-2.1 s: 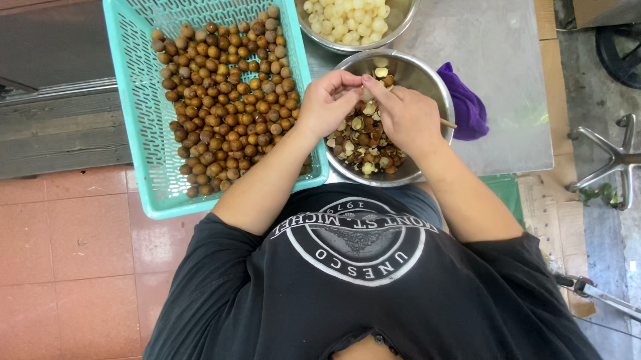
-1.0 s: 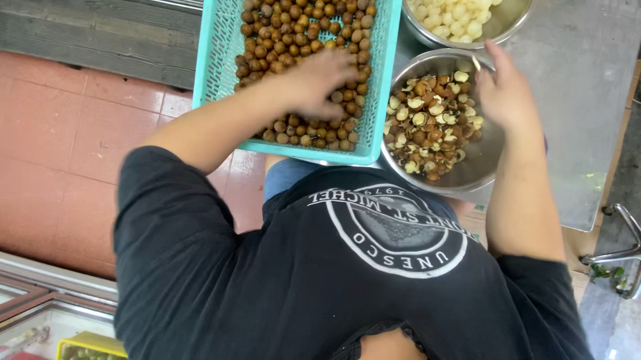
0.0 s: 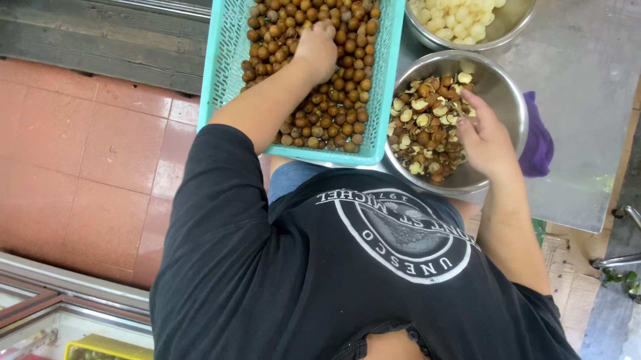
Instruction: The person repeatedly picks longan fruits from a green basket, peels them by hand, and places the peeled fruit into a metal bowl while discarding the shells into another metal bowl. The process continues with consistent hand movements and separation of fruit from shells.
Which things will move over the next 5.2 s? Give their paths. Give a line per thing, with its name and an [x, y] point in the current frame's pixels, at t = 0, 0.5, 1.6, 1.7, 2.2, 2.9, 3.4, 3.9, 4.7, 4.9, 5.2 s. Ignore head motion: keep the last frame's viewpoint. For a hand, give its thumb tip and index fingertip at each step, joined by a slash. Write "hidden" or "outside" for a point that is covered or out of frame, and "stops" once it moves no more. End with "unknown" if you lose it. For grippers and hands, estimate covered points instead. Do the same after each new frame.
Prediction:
thin wooden pitting stick: [478, 128] [470, 130] [509, 131] [502, 127] [514, 125] [474, 127] [462, 127] [471, 127] [492, 141] [499, 140] [494, 145]
longan fruit: hidden hidden [440, 96] [440, 95] [432, 128] [433, 115] [441, 90] [443, 89] [443, 104] [446, 101] [433, 113]
left hand: [328, 67]/[322, 50] [331, 54]/[328, 36] [434, 89]/[446, 94] [432, 89]/[444, 94] [436, 119]/[438, 125] [432, 103]/[440, 114] [434, 94]/[446, 77] [438, 99]/[450, 78] [437, 97]/[439, 96] [438, 108]/[446, 94] [435, 90]/[431, 113]
right hand: [461, 124]/[466, 93] [460, 126]/[459, 101] [460, 117]/[456, 87] [455, 112]/[454, 85] [478, 103]/[474, 83] [461, 103]/[454, 91] [454, 114]/[453, 107] [460, 109]/[458, 103] [456, 116]/[461, 115] [458, 117]/[465, 117] [446, 124]/[458, 125]

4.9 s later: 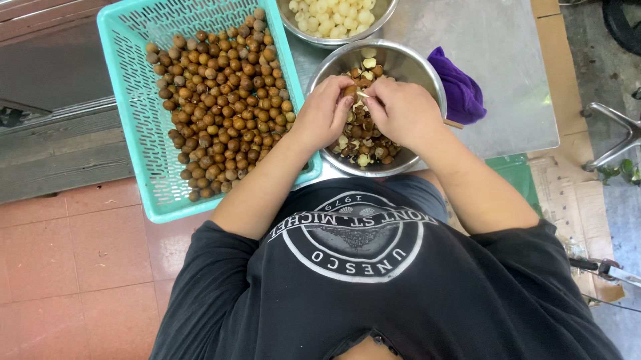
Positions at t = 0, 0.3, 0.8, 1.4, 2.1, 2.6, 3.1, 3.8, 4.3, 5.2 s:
thin wooden pitting stick: [409, 109] [408, 115] [383, 115] [395, 102] [389, 90] [389, 95] [383, 92] [390, 115] [376, 109] [389, 38]
longan fruit: [351, 93] [348, 106] [351, 109] [357, 95] [353, 91] [359, 89] [361, 88] [339, 96] [347, 90] hidden
left hand: [348, 101]/[350, 86] [341, 86]/[351, 106] [344, 84]/[349, 119] [349, 95]/[358, 87] [349, 97]/[356, 75] [355, 96]/[357, 81] [357, 89]/[360, 83] [334, 87]/[337, 82] [337, 84]/[344, 77] [265, 81]/[271, 70]
right hand: [366, 103]/[372, 101] [359, 113]/[370, 110] [362, 113]/[360, 126] [373, 102]/[373, 108] [371, 87]/[373, 89] [369, 94]/[370, 85] [370, 91]/[375, 89] [357, 112]/[346, 78] [359, 101]/[346, 74] [378, 29]/outside

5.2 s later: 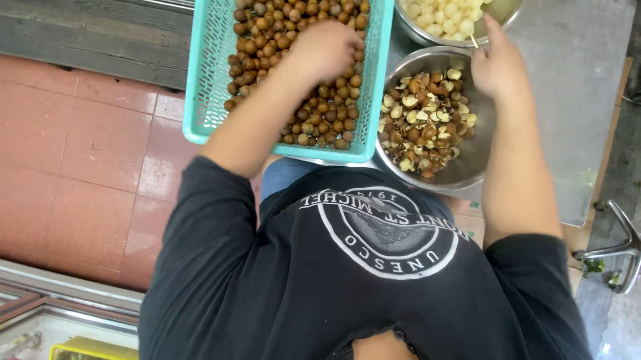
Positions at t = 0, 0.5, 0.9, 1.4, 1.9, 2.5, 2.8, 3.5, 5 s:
thin wooden pitting stick: [485, 60] [466, 96] [450, 126] [442, 134] [432, 126] [456, 133] [471, 126] [488, 123] [468, 111]
longan fruit: hidden hidden hidden hidden [395, 37] [434, 53] [433, 66] [437, 74] [442, 81]
left hand: [349, 55]/[359, 46] [338, 67]/[347, 49] [304, 66]/[310, 55] [321, 74]/[315, 67] [394, 28]/[409, 31] [428, 59]/[442, 42] [426, 68]/[442, 49] [426, 70]/[438, 60] [432, 92]/[443, 68]
right hand: [478, 47]/[488, 10] [463, 107]/[466, 81] [448, 126]/[438, 113] [437, 133]/[429, 123] [427, 122]/[422, 103] [449, 126]/[446, 104] [457, 114]/[455, 92] [453, 99]/[453, 64] [454, 101]/[455, 95]

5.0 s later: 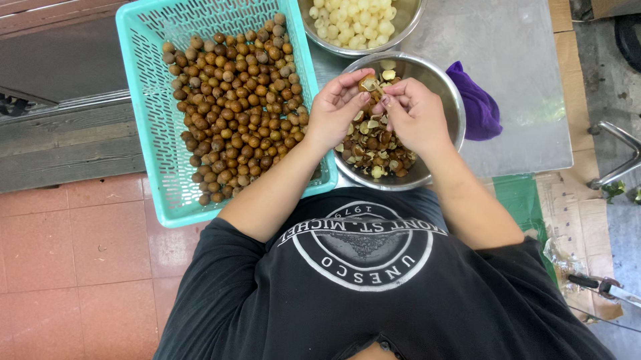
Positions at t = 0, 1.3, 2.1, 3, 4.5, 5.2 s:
thin wooden pitting stick: [403, 104] [423, 121] [396, 121] [393, 96] [380, 91] [403, 71]
longan fruit: [370, 85] [368, 101] [366, 109] [373, 98] [366, 94] [369, 91]
left hand: [366, 98]/[366, 73] [368, 102]/[368, 98] [363, 88]/[365, 121] [366, 106]/[375, 88] [366, 90]/[369, 86] [367, 90]/[376, 83]
right hand: [387, 100]/[386, 93] [379, 114]/[388, 110] [383, 115]/[377, 124] [380, 97]/[382, 91] [377, 91]/[378, 85] [394, 77]/[392, 74]

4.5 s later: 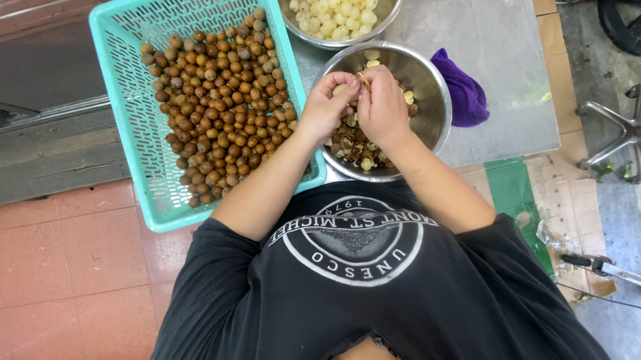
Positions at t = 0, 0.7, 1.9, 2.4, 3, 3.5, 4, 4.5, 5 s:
thin wooden pitting stick: [368, 86] [390, 64] [389, 87] [388, 82] [392, 87] [389, 103] [376, 123] [372, 131] [390, 116]
longan fruit: hidden hidden hidden hidden hidden hidden hidden [262, 60] [322, 95]
left hand: [354, 86]/[356, 81] [355, 86]/[363, 78] [359, 89]/[364, 84] [353, 97]/[362, 93] [335, 65]/[348, 71] unknown
right hand: [365, 86]/[365, 80] [381, 71]/[379, 69] [372, 89]/[374, 84] [374, 87]/[378, 85] [382, 94]/[382, 93] [375, 110]/[379, 104] [364, 123]/[353, 108] [355, 129]/[340, 104] [352, 113]/[330, 84]

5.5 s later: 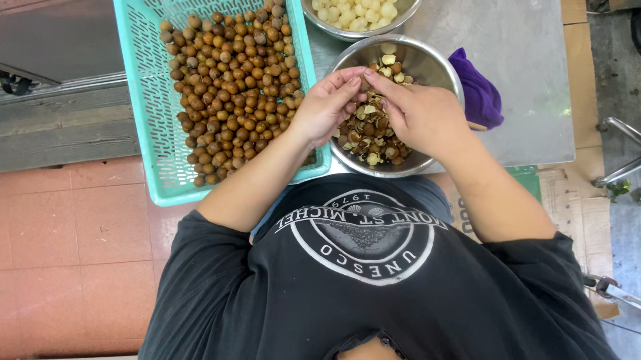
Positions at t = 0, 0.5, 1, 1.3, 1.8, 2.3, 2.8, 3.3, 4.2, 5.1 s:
thin wooden pitting stick: [426, 107] [411, 114] [385, 103] [406, 98] [399, 105] [401, 109] [395, 116] [426, 119] [408, 115] [401, 94]
longan fruit: [361, 84] [367, 86] [361, 90] [370, 85] [369, 81] [372, 88] [364, 94] [380, 94] [378, 109] [376, 90]
left hand: [356, 82]/[365, 73] [362, 82]/[365, 81] [363, 83]/[360, 90] [364, 90]/[371, 82] [361, 85]/[366, 70] [364, 87]/[370, 77] [361, 73]/[360, 99] [376, 94]/[376, 93] [378, 96]/[375, 121] [374, 98]/[375, 79]
right hand: [386, 104]/[367, 73] [381, 100]/[372, 74] [379, 93]/[373, 82] [396, 91]/[393, 77] [391, 98]/[386, 92] [386, 99]/[382, 94] [375, 107]/[381, 106] [392, 104]/[396, 101] [391, 113]/[384, 127] [383, 101]/[386, 88]

